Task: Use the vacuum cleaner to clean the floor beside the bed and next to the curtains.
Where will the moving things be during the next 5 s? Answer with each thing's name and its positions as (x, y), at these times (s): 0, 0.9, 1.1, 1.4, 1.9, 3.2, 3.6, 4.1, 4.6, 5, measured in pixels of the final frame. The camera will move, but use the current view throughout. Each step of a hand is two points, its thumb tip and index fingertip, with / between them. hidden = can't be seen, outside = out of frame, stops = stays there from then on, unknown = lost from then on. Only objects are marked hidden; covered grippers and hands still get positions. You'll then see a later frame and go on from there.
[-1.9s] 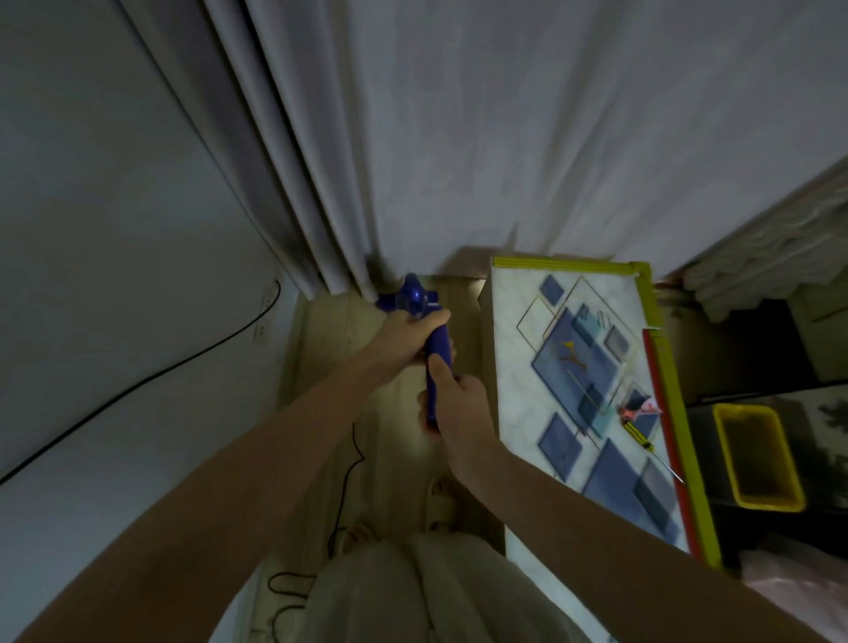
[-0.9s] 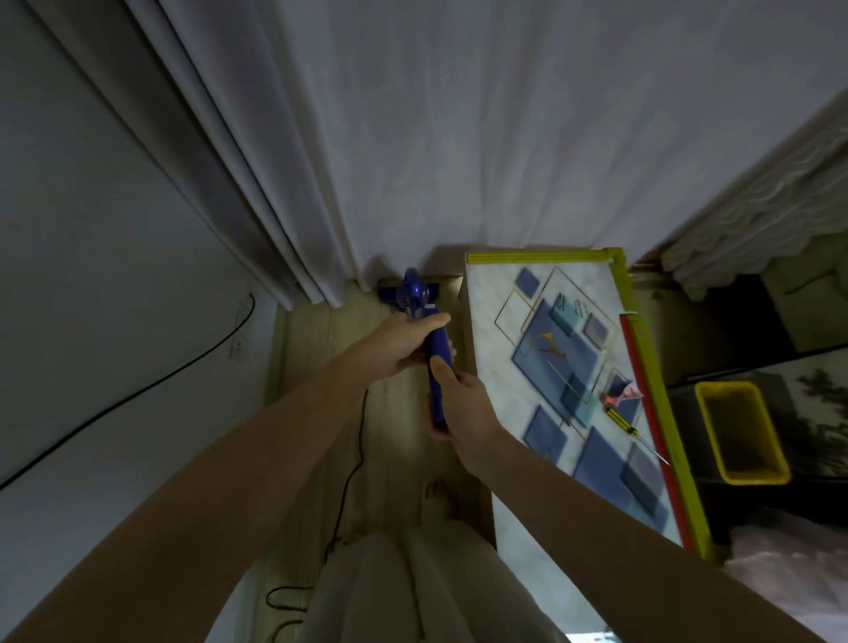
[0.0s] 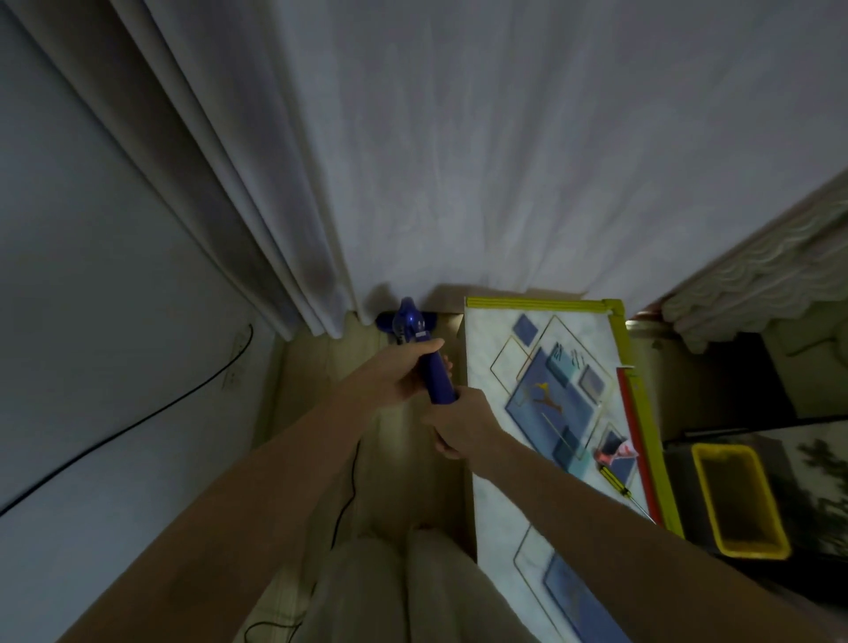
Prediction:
blue corded stick vacuum cleaner: (411, 330) (311, 307) (328, 272) (348, 236) (380, 202) (355, 215) (391, 215) (358, 219) (366, 227) (351, 281)
left hand: (445, 347)/(444, 351) (388, 285)/(392, 301) (409, 231)/(411, 241) (417, 194)/(421, 203) (452, 159)/(453, 165) (431, 178)/(434, 198) (473, 165)/(472, 179) (433, 177)/(435, 192) (429, 168)/(439, 187) (429, 198)/(433, 201)
right hand: (421, 416)/(431, 399) (389, 317)/(412, 327) (433, 254)/(445, 257) (454, 204)/(462, 199) (478, 158)/(483, 151) (458, 165)/(473, 176) (498, 162)/(517, 162) (452, 178)/(468, 179) (454, 183)/(479, 178) (444, 201)/(475, 192)

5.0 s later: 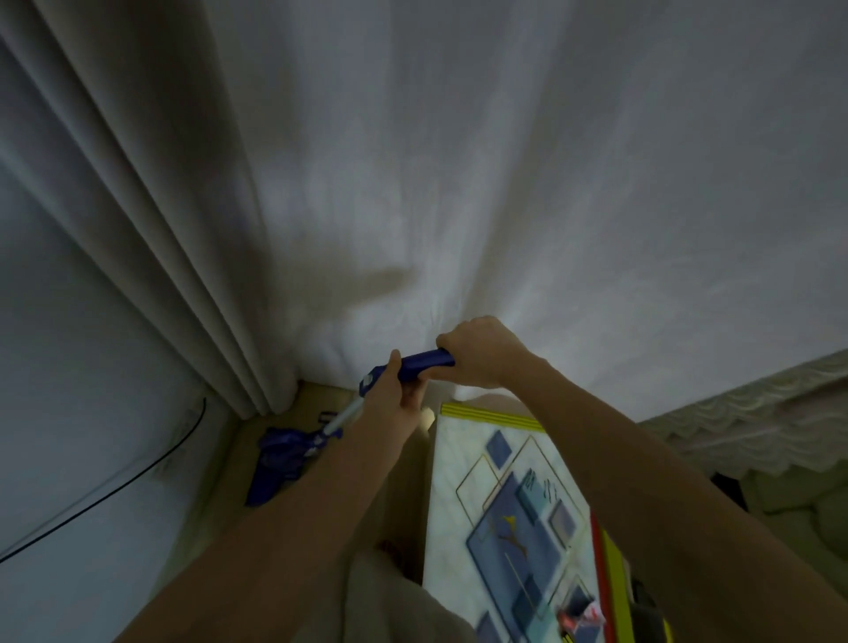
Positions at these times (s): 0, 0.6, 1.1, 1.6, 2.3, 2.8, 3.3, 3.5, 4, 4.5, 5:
blue corded stick vacuum cleaner: (299, 447) (265, 456) (266, 464) (256, 473) (174, 566) outside outside outside outside outside outside
left hand: (405, 356)/(408, 362) (389, 385)/(396, 395) (375, 375)/(382, 382) (382, 403)/(393, 416) (331, 491)/(338, 498) (390, 547)/(403, 538) (394, 577)/(396, 582) (371, 569)/(369, 563) (385, 575)/(387, 577) (363, 585)/(363, 589) (415, 570)/(413, 553)
right hand: (419, 367)/(455, 356) (404, 403)/(436, 391) (390, 393)/(431, 382) (399, 420)/(432, 411) (351, 521)/(383, 514) (416, 572)/(465, 566) (427, 596)/(463, 579) (401, 595)/(443, 581) (424, 597)/(463, 581) (393, 609)/(435, 594) (450, 596)/(496, 589)

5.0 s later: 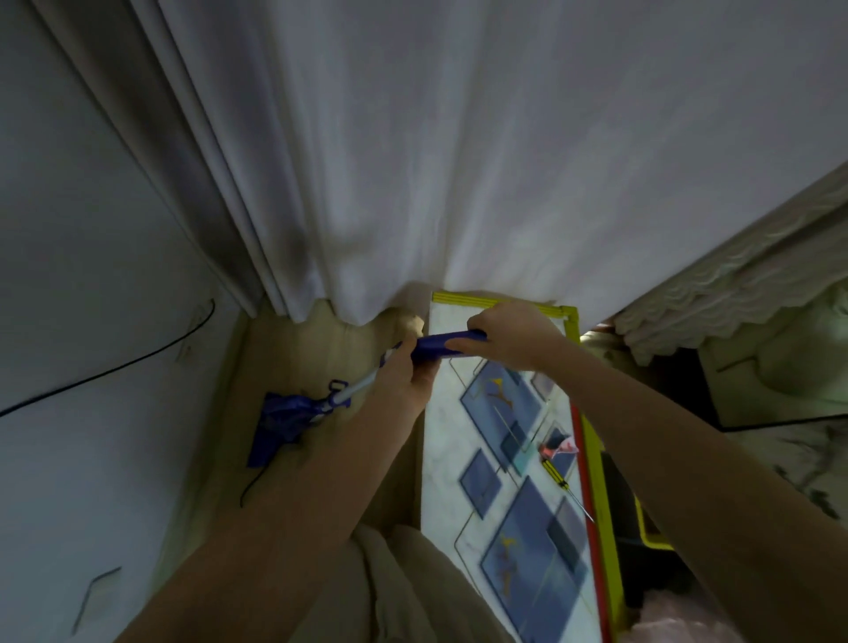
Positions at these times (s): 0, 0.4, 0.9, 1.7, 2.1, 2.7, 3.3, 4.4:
blue corded stick vacuum cleaner: (302, 412) (294, 417) (310, 439) (251, 449) (314, 404) (240, 344) (285, 272) (304, 248)
left hand: (419, 337)/(417, 336) (390, 351)/(394, 354) (397, 357)/(400, 351) (360, 370)/(359, 371) (413, 317)/(413, 318) (346, 276)/(342, 275) (383, 217)/(379, 220) (385, 208)/(382, 205)
right hand: (448, 336)/(484, 340) (424, 355)/(462, 355) (429, 353)/(468, 350) (387, 371)/(428, 366) (437, 315)/(478, 314) (364, 271)/(407, 275) (401, 209)/(435, 221) (403, 199)/(436, 210)

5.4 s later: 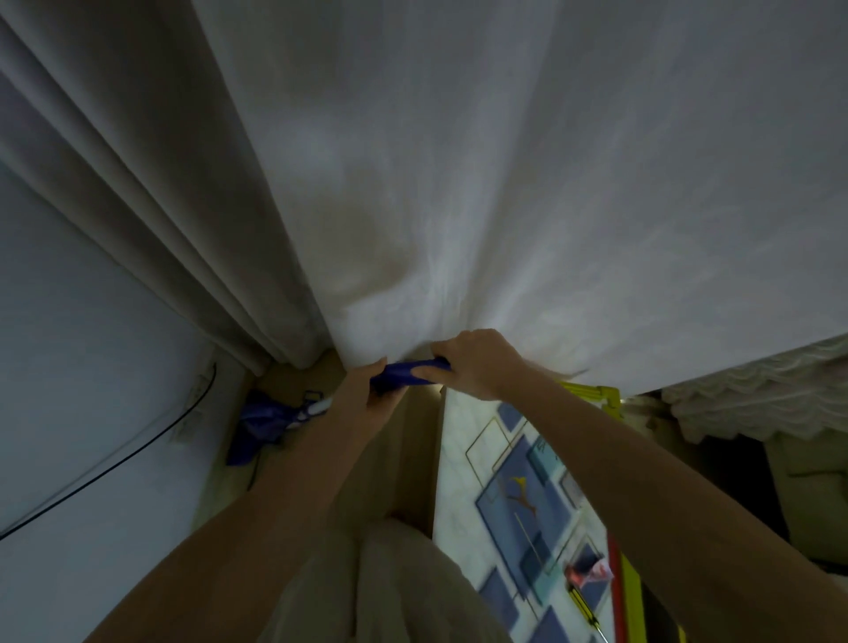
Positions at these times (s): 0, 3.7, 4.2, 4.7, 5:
blue corded stick vacuum cleaner: (280, 418) outside outside outside outside
right hand: (414, 361)/(442, 359) outside outside outside outside

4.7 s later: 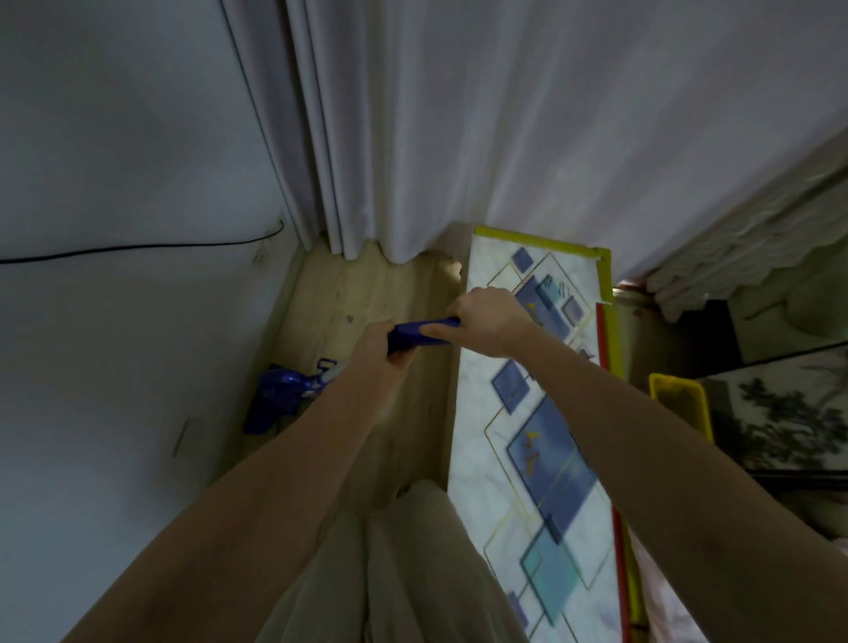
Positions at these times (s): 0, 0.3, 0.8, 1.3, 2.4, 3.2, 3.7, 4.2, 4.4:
blue corded stick vacuum cleaner: (294, 387) (292, 384) (299, 412) (226, 445) (220, 504) (222, 496) (246, 476) (174, 455) (182, 441)
right hand: (421, 322)/(466, 329) (421, 320)/(466, 328) (436, 327)/(486, 332) (366, 365)/(423, 370) (372, 421)/(429, 430) (375, 406)/(435, 416) (414, 392)/(471, 401) (327, 368)/(390, 379) (332, 345)/(394, 357)

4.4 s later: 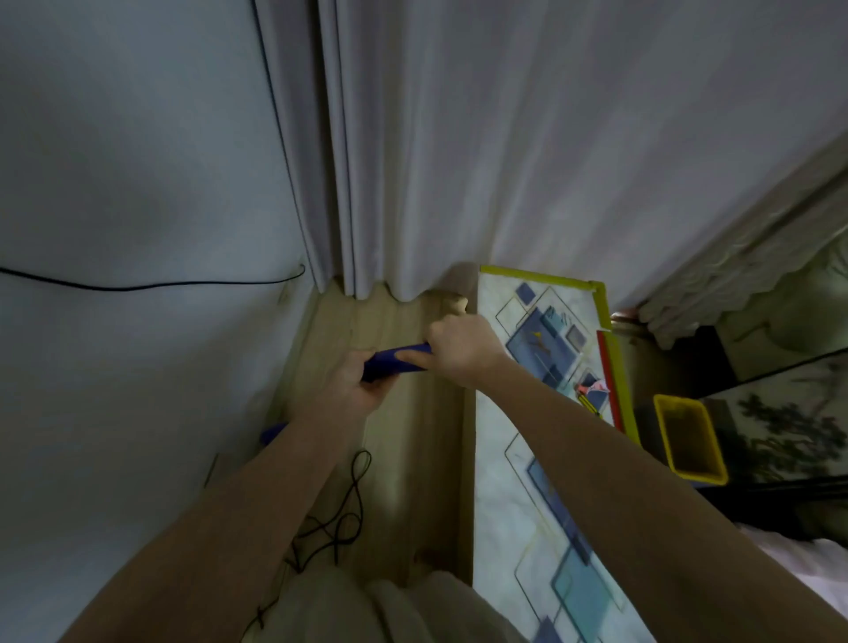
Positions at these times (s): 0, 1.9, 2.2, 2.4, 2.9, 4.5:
blue corded stick vacuum cleaner: (272, 434) (342, 322) (339, 367) (312, 431) (259, 510) (246, 545)
left hand: (377, 357)/(380, 355) (403, 268)/(409, 265) (410, 296)/(412, 297) (403, 341)/(406, 334) (364, 415)/(365, 413) (340, 442)/(344, 439)
right hand: (398, 347)/(449, 356) (419, 259)/(459, 265) (429, 285)/(473, 285) (415, 328)/(465, 325) (381, 414)/(435, 418) (355, 442)/(413, 449)

